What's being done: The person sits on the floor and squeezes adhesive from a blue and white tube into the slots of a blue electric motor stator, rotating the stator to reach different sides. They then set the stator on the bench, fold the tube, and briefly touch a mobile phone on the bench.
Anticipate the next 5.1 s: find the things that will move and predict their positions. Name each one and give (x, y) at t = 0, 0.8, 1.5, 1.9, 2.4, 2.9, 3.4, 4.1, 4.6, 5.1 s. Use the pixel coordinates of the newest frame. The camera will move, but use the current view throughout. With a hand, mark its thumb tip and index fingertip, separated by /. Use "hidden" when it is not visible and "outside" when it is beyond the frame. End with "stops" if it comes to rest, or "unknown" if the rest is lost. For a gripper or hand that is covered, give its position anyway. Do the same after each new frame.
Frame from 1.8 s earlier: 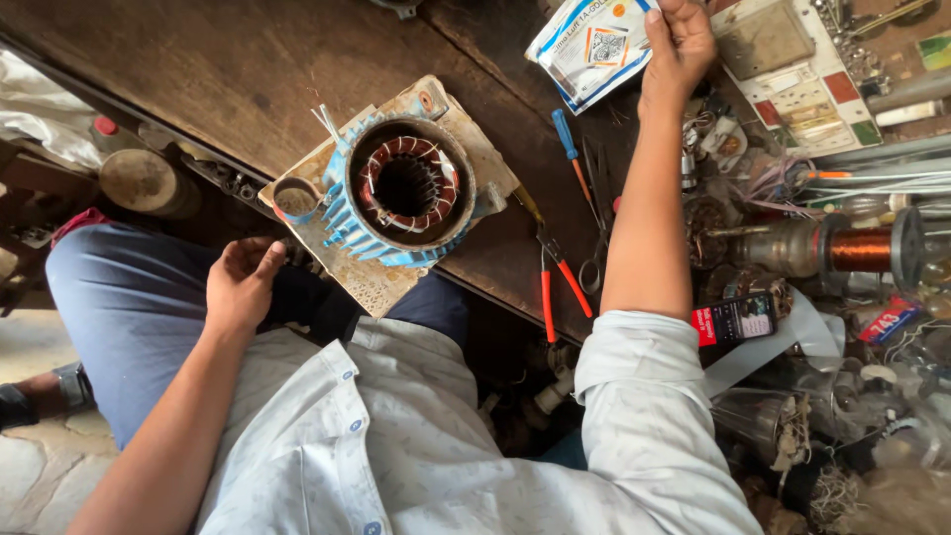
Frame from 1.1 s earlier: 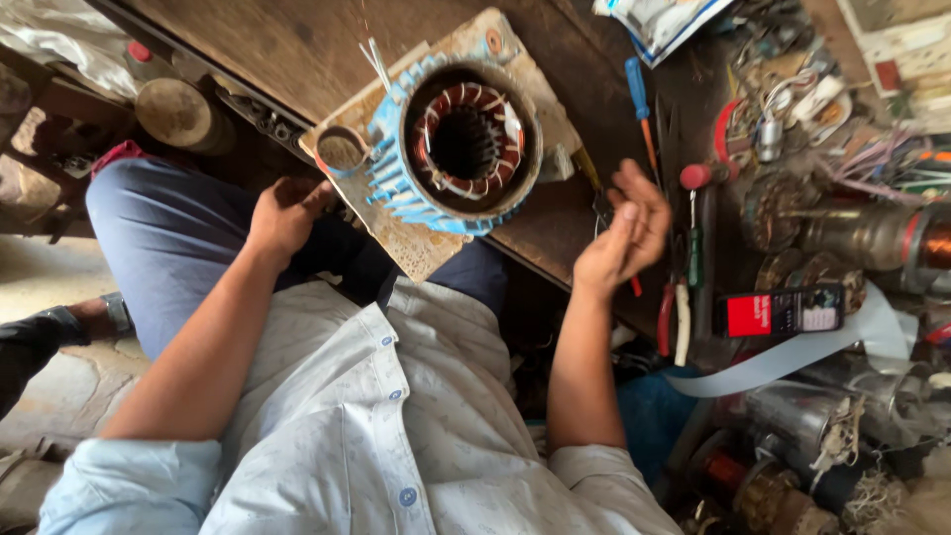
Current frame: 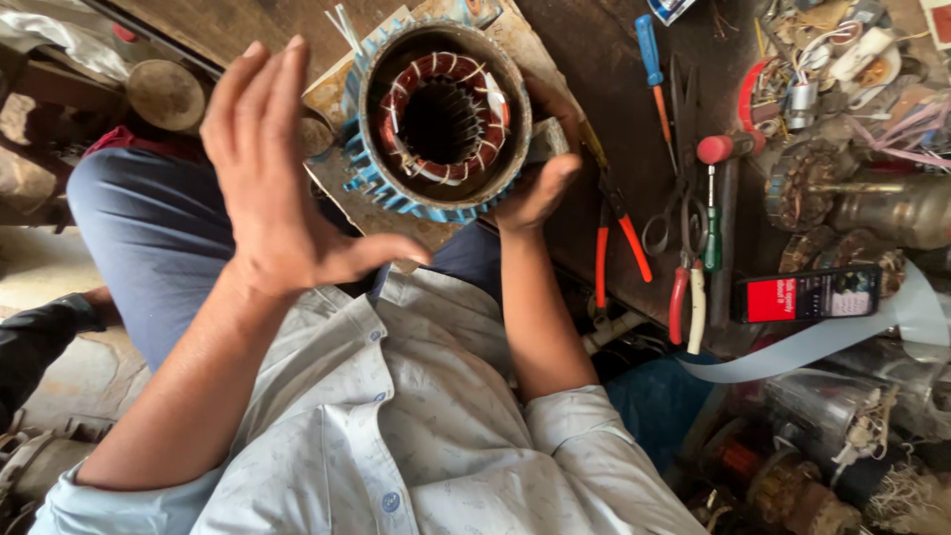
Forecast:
blue electric motor stator: (438, 122) (449, 117) (425, 70) (427, 69) (426, 68) (392, 24) outside hidden hidden outside
stained cardboard sheet: (416, 230) (416, 230) (416, 230) (416, 230) (416, 230) (416, 230) (416, 230) (416, 230) (416, 230) (427, 175)
left hand: (422, 250)/(285, 72) (465, 227)/(324, 43) (448, 157)/outside (454, 160)/outside (424, 163)/outside (397, 147)/outside outside unknown
right hand: (573, 166)/(530, 87) (561, 134)/(518, 82) (554, 39)/(514, 72) (556, 38)/(515, 74) (556, 40)/(505, 60) (534, 9)/(504, 67) outside (526, 148)/(494, 125) (463, 284)/(439, 283) (422, 220)/(397, 238)

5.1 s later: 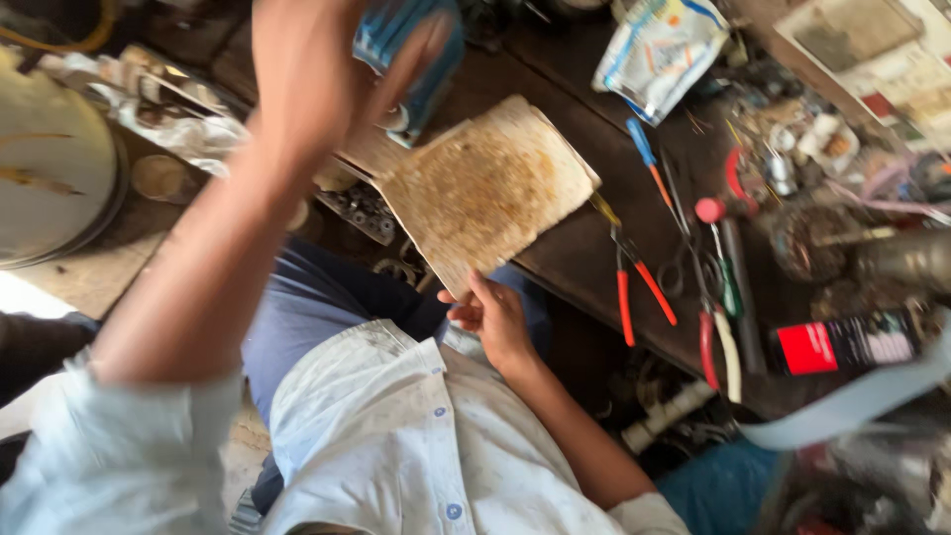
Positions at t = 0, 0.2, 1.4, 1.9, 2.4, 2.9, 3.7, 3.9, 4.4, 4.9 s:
stained cardboard sheet: (484, 193) (481, 185) (585, 19) hidden hidden hidden hidden hidden hidden hidden
left hand: (417, 43)/outside (389, 233)/(379, 227) (317, 118)/(313, 106) (322, 29)/outside (331, 26)/outside (331, 22)/outside (312, 90)/(285, 59) (355, 203)/(353, 190) (427, 240)/(422, 252) (436, 235)/(430, 242)
right hand: (476, 271)/(456, 290) (480, 278)/(459, 285) (642, 104)/(654, 109) unknown

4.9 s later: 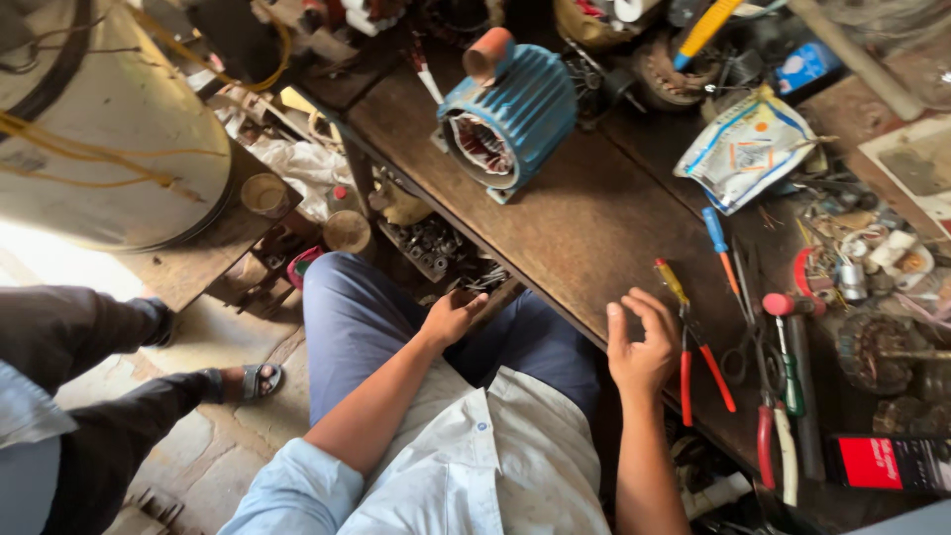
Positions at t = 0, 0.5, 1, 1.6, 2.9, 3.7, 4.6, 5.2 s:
left hand: (489, 290)/(480, 295) (452, 276)/(449, 295) (447, 271)/(425, 277) (469, 307)/(448, 325) (368, 131)/(442, 170) (368, 125)/(434, 166) (282, 391)/(273, 366) (391, 331)/(381, 298)
right hand: (614, 306)/(627, 299) (603, 302)/(618, 297) (594, 300)/(614, 290) (590, 301)/(614, 292) (603, 316)/(621, 305) (605, 316)/(624, 304) (608, 308)/(624, 301) (604, 294)/(616, 291)

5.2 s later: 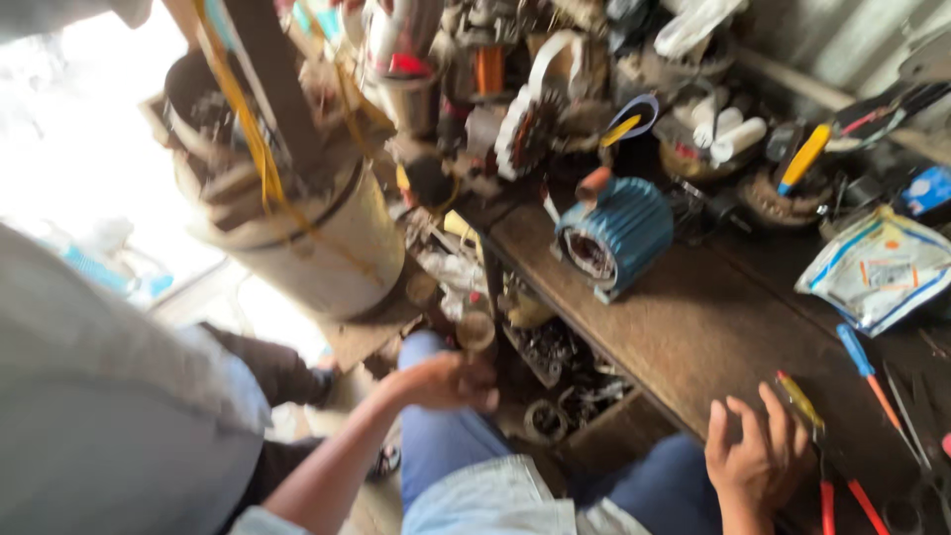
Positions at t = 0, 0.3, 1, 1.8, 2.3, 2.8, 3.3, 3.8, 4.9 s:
blue electric motor stator: (615, 233) (615, 233) (612, 238) (606, 249) (603, 255) (590, 258) (600, 249) (616, 243) (605, 275)
blue and white pouch: (880, 269) (880, 269) (880, 269) (880, 269) (880, 269) (880, 269) (880, 269) (885, 272) (590, 446)
orange-handled pliers: (842, 493) (842, 493) (842, 493) (842, 493) (913, 532) outside stops
yellow-handled tester screwdriver: (799, 400) (799, 400) (799, 400) (799, 400) (799, 400) (793, 413) (935, 474) (907, 470) (907, 470)
left hand: (498, 400)/(494, 374) (534, 266)/(529, 230) (650, 231)/(643, 179) unknown
right hand: (719, 404)/(734, 403) (715, 382)/(738, 374) (702, 408)/(734, 398) (740, 434)/(765, 430) (872, 494)/(893, 485) (799, 422)/(808, 404) (944, 466)/outside (941, 260)/outside (675, 491)/(693, 500)

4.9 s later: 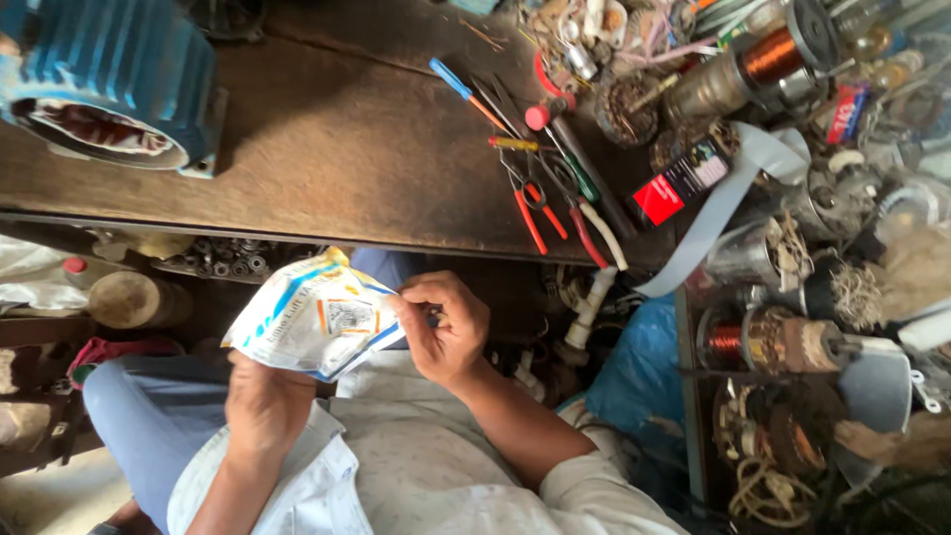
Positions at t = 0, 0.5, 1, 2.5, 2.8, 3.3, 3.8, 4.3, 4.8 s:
blue and white pouch: (316, 317) (281, 343) (296, 301) (310, 363) (308, 363) (265, 369) (283, 357) (279, 357) (325, 299)
left hand: (247, 347)/(287, 310) (188, 352)/(229, 323) (201, 321)/(238, 322) (247, 372)/(267, 357) (245, 374)/(269, 366) (210, 383)/(234, 372) (229, 369)/(249, 365) (229, 367)/(249, 367) (265, 316)/(290, 317)
right hand: (398, 296)/(412, 292) (352, 371)/(383, 309) (341, 345)/(339, 321) (536, 120)/(542, 119) (535, 119)/(535, 111) (649, 127)/(654, 122) (692, 190)/(693, 181) (691, 193)/(691, 186) (532, 218)/(535, 206)

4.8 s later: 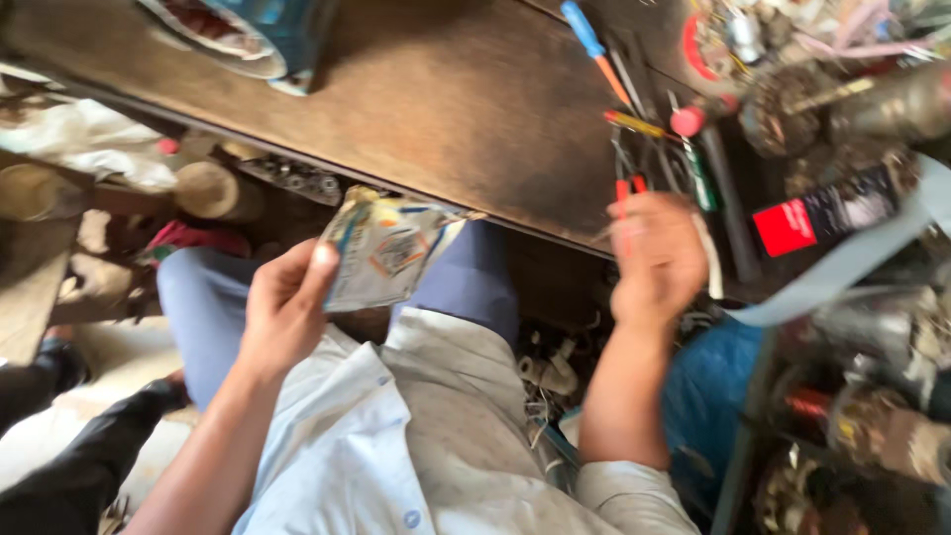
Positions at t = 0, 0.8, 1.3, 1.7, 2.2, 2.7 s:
blue and white pouch: (386, 250) (306, 291) (318, 319) (336, 351) (349, 356) (314, 332)
left hand: (326, 257)/(349, 262) (297, 291)/(306, 266) (322, 297)/(316, 275) (347, 315)/(359, 281) (369, 323)/(372, 294) (353, 365)/(326, 271)
right hand: (632, 226)/(640, 211) (323, 254)/(323, 221) (316, 288)/(316, 264) (386, 324)/(330, 322) (395, 338)/(354, 329) (348, 329)/(364, 311)

